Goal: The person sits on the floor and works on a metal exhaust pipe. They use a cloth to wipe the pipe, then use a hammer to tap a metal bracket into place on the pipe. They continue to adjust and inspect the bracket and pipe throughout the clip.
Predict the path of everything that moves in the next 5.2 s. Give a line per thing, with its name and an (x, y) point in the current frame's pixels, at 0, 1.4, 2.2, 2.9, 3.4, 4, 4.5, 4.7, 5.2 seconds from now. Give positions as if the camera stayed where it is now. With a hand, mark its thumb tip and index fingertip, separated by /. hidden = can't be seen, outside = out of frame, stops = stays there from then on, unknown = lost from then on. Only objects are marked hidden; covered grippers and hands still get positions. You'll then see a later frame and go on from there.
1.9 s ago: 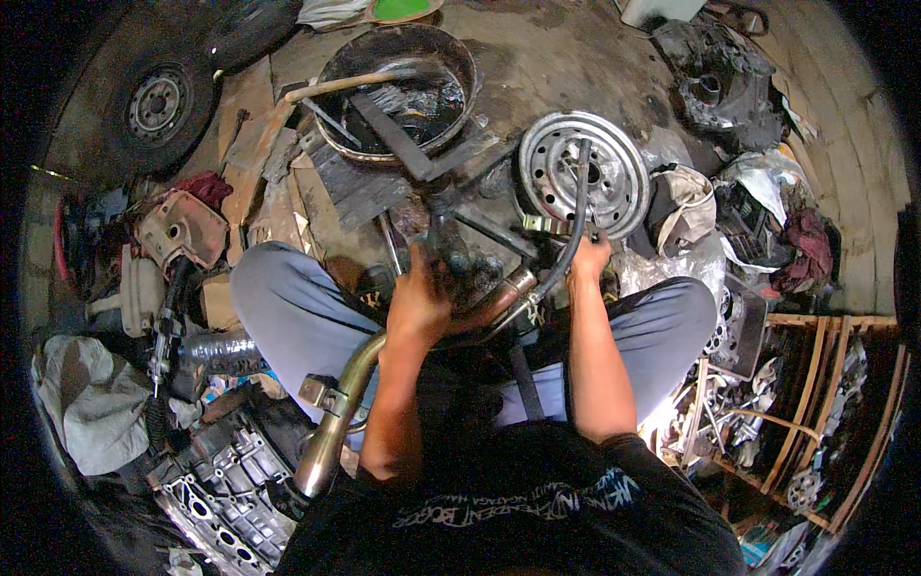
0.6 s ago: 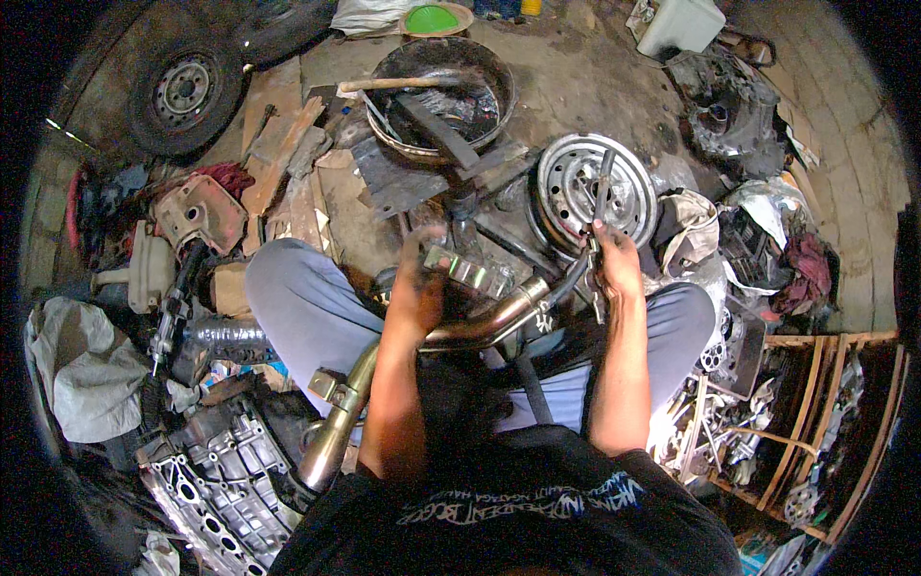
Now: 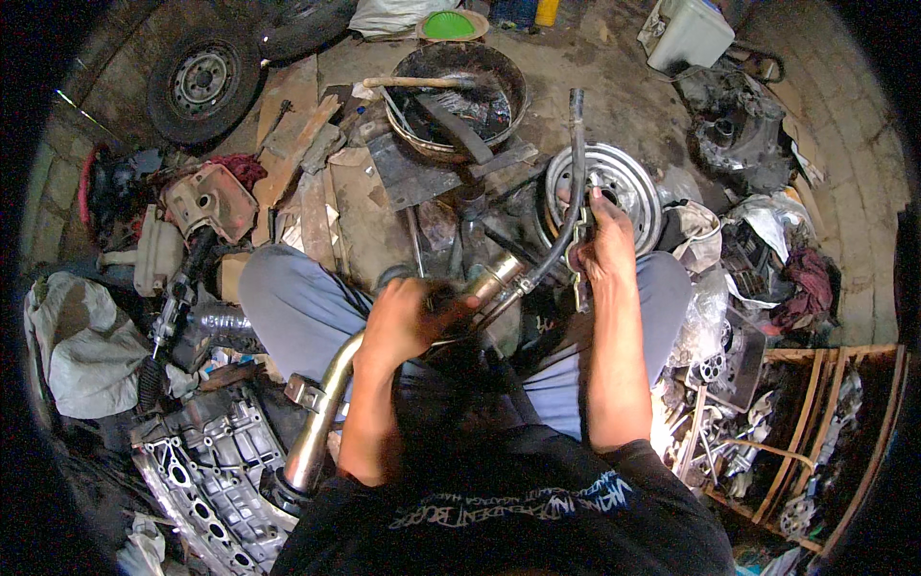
bent metal pipe with black rubber hose: (449, 312) (436, 301) (441, 304) (459, 331) (458, 327) (453, 318) (385, 331) (388, 329) (399, 329)
silver curved clamp bracket: hidden hidden (446, 261) (418, 222) (435, 243) (467, 270) (482, 279) (482, 283) (487, 286)
yellow-green metal mounting bracket: (580, 266) (573, 239) (581, 236) hidden hidden hidden hidden hidden hidden
left hand: (459, 305)/(448, 292) (428, 254)/(425, 252) (429, 256)/(431, 246) (408, 236)/(401, 204) (427, 255)/(413, 247) (466, 286)/(453, 282) (481, 302)/(473, 267) (475, 304)/(464, 287) (485, 318)/(484, 285)
right hand: (596, 189)/(573, 190) (600, 240)/(606, 184) (570, 235)/(566, 216) (627, 216)/(586, 217) (612, 201)/(593, 206) (599, 191)/(580, 192) stops

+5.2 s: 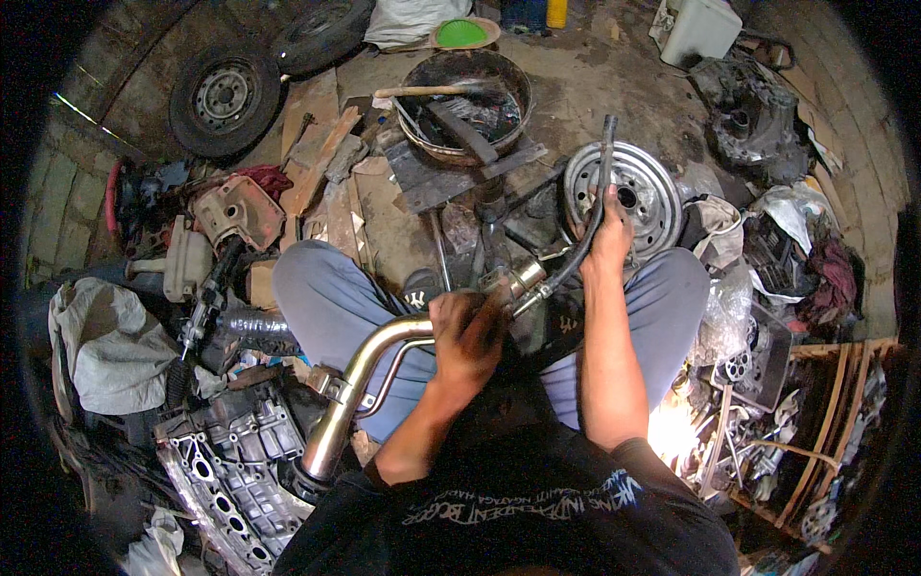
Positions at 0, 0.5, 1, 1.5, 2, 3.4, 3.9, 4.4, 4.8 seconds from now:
bent metal pipe with black rubber hose: (417, 327) (439, 324) (442, 322) (423, 325) (420, 323) (383, 316) stops
silver curved clamp bracket: (502, 284) (505, 284) (508, 285) (511, 286) (513, 264) (483, 220) (487, 223) (489, 223) (485, 232)
yellow-green metal mounting bracket: hidden hidden hidden hidden hidden (536, 321) (540, 320) (562, 306) (574, 260)
left hand: (501, 315)/(498, 282) (501, 332)/(504, 310) (517, 342)/(524, 331) (502, 311)/(498, 291) (496, 269)/(492, 254) (502, 242)/(468, 206) (504, 240)/(480, 237) (498, 237)/(471, 251) (495, 244)/(469, 258)
right hand: (613, 188)/(593, 191) (615, 187)/(596, 189) (618, 187)/(598, 190) (619, 188)/(602, 186) (624, 186)/(605, 183) (524, 252)/(524, 265) (527, 252)/(531, 255) (562, 244)/(550, 238) (603, 235)/(610, 195)

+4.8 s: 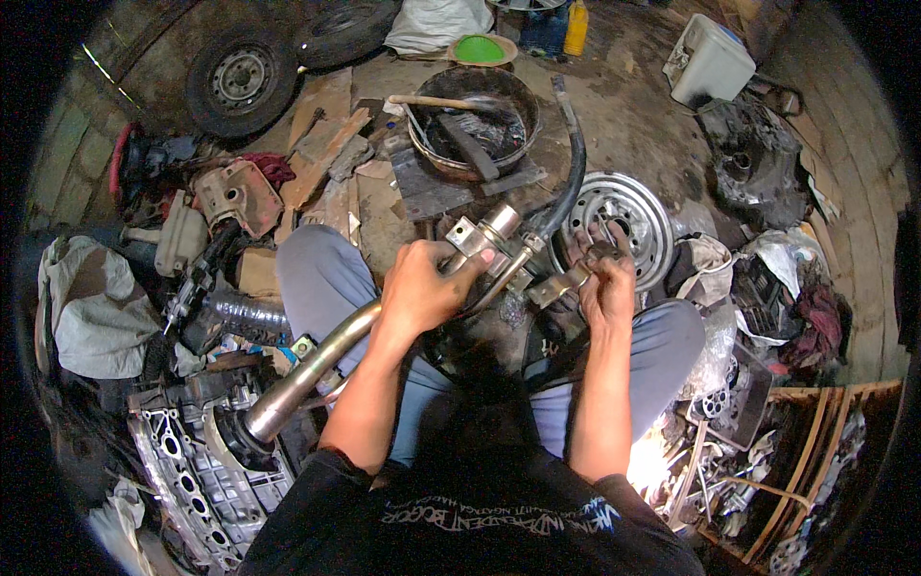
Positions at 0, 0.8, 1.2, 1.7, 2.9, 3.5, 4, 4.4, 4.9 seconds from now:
bent metal pipe with black rubber hose: (373, 312) (380, 326) (387, 330) (385, 330) (384, 327) stops
silver curved clamp bracket: (479, 245) (495, 279) (503, 293) (504, 296) (498, 278) (493, 265) (497, 264) stops
yellow-green metal mounting bracket: (563, 282) (542, 262) (513, 267) (510, 263) (489, 255) (478, 244) (477, 243) (479, 242) (485, 246)
left hand: (488, 257)/(460, 268) (495, 298)/(465, 297) (503, 318)/(471, 306) (504, 322)/(473, 315) (498, 300)/(464, 263) (501, 286)/(475, 251) (497, 285)/(477, 257) (498, 285)/(479, 261) (501, 290)/(484, 267)
right hand: (594, 262)/(605, 223) (561, 243)/(537, 232) (540, 250)/(500, 247) (539, 257)/(512, 255) (567, 243)/(524, 246) (538, 287)/(520, 274) (519, 308)/(515, 281) (531, 295)/(521, 270) (514, 280)/(510, 262)

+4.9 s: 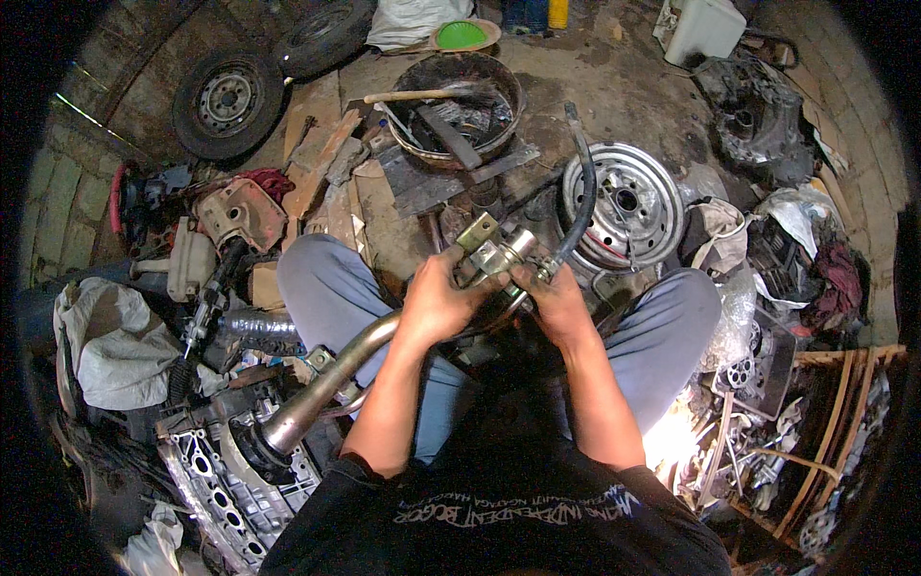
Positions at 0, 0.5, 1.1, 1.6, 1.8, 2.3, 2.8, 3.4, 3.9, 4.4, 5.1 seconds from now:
bent metal pipe with black rubber hose: (390, 324) (392, 326) (394, 326) (388, 336) (389, 339) (407, 329) (411, 322) (418, 329) stops
silver curved clamp bracket: (498, 259) (498, 260) (500, 261) (489, 270) (491, 288) (505, 283) (509, 280) (514, 288) stops
yellow-green metal mounting bracket: (481, 236) (481, 236) (483, 239) (472, 254) (475, 275) hidden hidden hidden hidden hidden hidden
long flat dark metal bar: (450, 138) (450, 138) (450, 138) (450, 138) (450, 138) (450, 138) (450, 138) (467, 112) (451, 102) (464, 112) (483, 119)
left hand: (502, 279)/(483, 258) (498, 277)/(473, 268) (500, 281)/(480, 256) (490, 292)/(474, 277) (494, 307)/(474, 288) (513, 300)/(488, 290) (517, 295)/(495, 292) (523, 305)/(496, 301) (523, 306)/(501, 293) stops
right hand: (514, 268)/(509, 250) (513, 267)/(511, 248) (515, 268)/(515, 249) (518, 303)/(515, 276) (569, 298)/(562, 272) (523, 122)/(516, 103) (505, 137)/(498, 121) (510, 110)/(512, 95) (510, 132)/(498, 126) (498, 154)/(504, 153) (452, 183)/(509, 174)

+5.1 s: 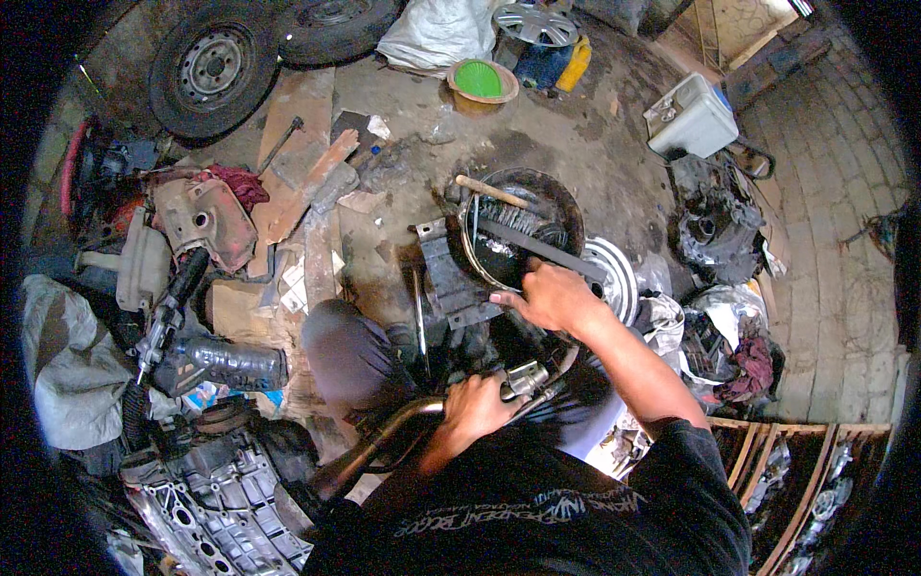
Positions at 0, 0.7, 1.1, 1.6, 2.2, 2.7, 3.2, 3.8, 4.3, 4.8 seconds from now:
bent metal pipe with black rubber hose: (430, 406) (426, 404) (422, 400) (416, 393) (412, 398) (418, 397) (423, 392) (496, 356) (374, 352) (452, 351)
silver curved clamp bracket: (520, 380) (516, 374) (512, 365) (508, 354) (512, 352) (518, 347) (526, 342) (521, 328) (362, 329) (455, 319)
yellow-green metal mounting bracket: hidden hidden (509, 351) (499, 339) (501, 331) (506, 327) (511, 320) (500, 292) (493, 297) (485, 304)
left hand: (524, 401)/(502, 382) (524, 395)/(502, 377) (517, 388)/(501, 367) (511, 375)/(484, 353) (511, 366)/(493, 354) (516, 361)/(506, 337) (528, 348)/(515, 334) (510, 328)/(499, 307) (309, 332)/(377, 318) (407, 338)/(443, 321)
right hand: (497, 298)/(538, 291) (520, 302)/(515, 274) (501, 301)/(508, 284) (497, 295)/(499, 283) (513, 286)/(505, 278) (541, 274)/(543, 260) (598, 332)/(599, 324) (592, 371)/(593, 361) (586, 374)/(580, 371) (601, 371)/(598, 364)

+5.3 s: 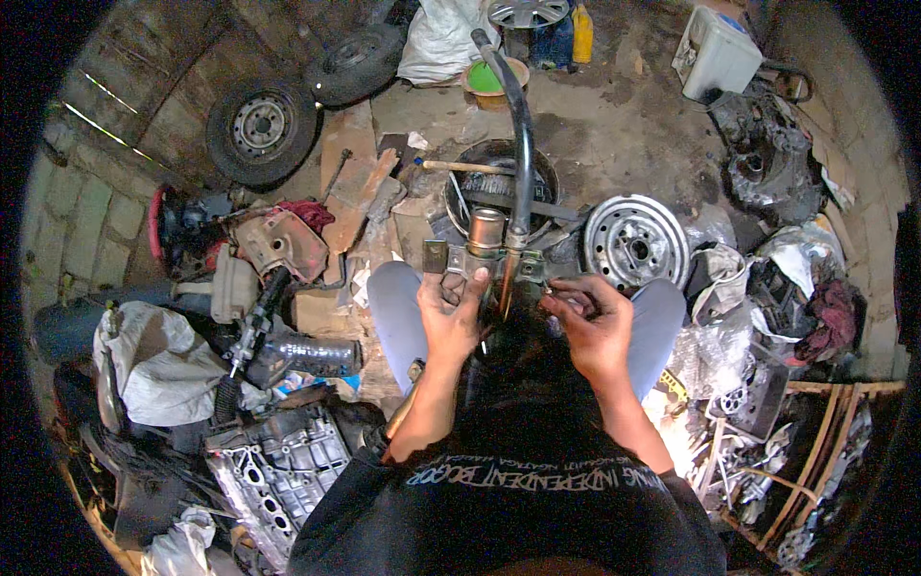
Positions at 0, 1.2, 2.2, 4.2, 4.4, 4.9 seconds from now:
bent metal pipe with black rubber hose: (481, 285) (489, 279) (493, 276) (492, 363) (480, 381) (478, 389)
silver curved clamp bracket: (472, 261) (489, 263) (493, 259) (475, 377) (463, 394) (462, 401)
yellow-green metal mounting bracket: (437, 258) (455, 255) (460, 248) (450, 405) (439, 421) (436, 428)
left hand: (481, 270)/(465, 259) (495, 274)/(480, 263) (514, 275)/(503, 264) (518, 387)/(494, 333) (508, 407)/(484, 351) (505, 417)/(483, 359)
right hand: (551, 302)/(557, 287) (542, 279)/(549, 257) (540, 280)/(552, 262) (545, 342)/(556, 312) (544, 360)/(554, 327) (532, 374)/(549, 337)

